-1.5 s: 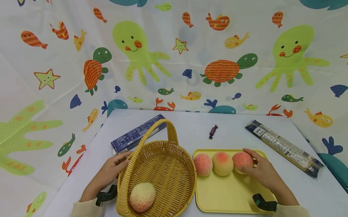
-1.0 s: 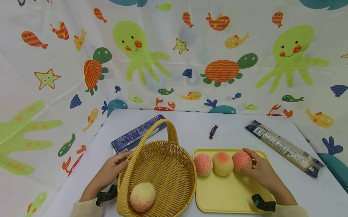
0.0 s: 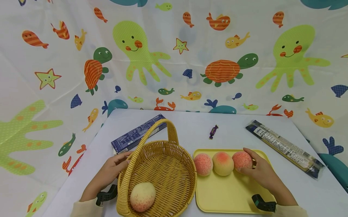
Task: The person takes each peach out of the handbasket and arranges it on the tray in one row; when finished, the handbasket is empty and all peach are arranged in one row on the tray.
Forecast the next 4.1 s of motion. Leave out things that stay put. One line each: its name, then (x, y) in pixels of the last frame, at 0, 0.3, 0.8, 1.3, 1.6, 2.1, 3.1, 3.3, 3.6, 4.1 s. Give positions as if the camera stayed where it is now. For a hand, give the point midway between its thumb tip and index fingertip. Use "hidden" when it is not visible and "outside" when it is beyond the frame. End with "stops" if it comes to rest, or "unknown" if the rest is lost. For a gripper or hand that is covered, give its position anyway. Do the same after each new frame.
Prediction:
right hand: (239, 159) (238, 159) (238, 158) (227, 148) (190, 156) (147, 180) (134, 197) (134, 199) stops

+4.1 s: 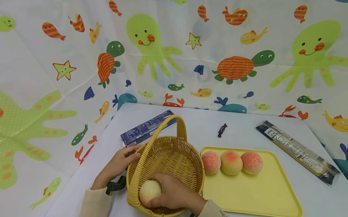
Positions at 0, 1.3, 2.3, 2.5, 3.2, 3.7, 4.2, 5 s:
pink and pale yellow peach: (151, 193) (157, 179) (160, 176) (160, 176) (170, 172) (185, 167) (203, 163) (233, 157)
right hand: (143, 194) (147, 177) (152, 175) (152, 177) (162, 171) (178, 166) (196, 162) (229, 153)

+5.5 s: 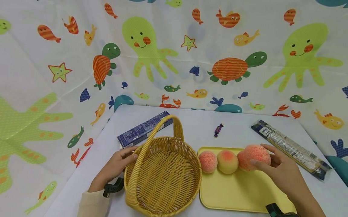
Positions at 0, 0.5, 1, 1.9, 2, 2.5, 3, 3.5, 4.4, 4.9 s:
pink and pale yellow peach: (257, 158) (271, 156) (270, 159) (267, 161) stops
right hand: (254, 152) (270, 151) (270, 154) (266, 156) (266, 156) (266, 157) (267, 157) (269, 155) (272, 157) (273, 156)

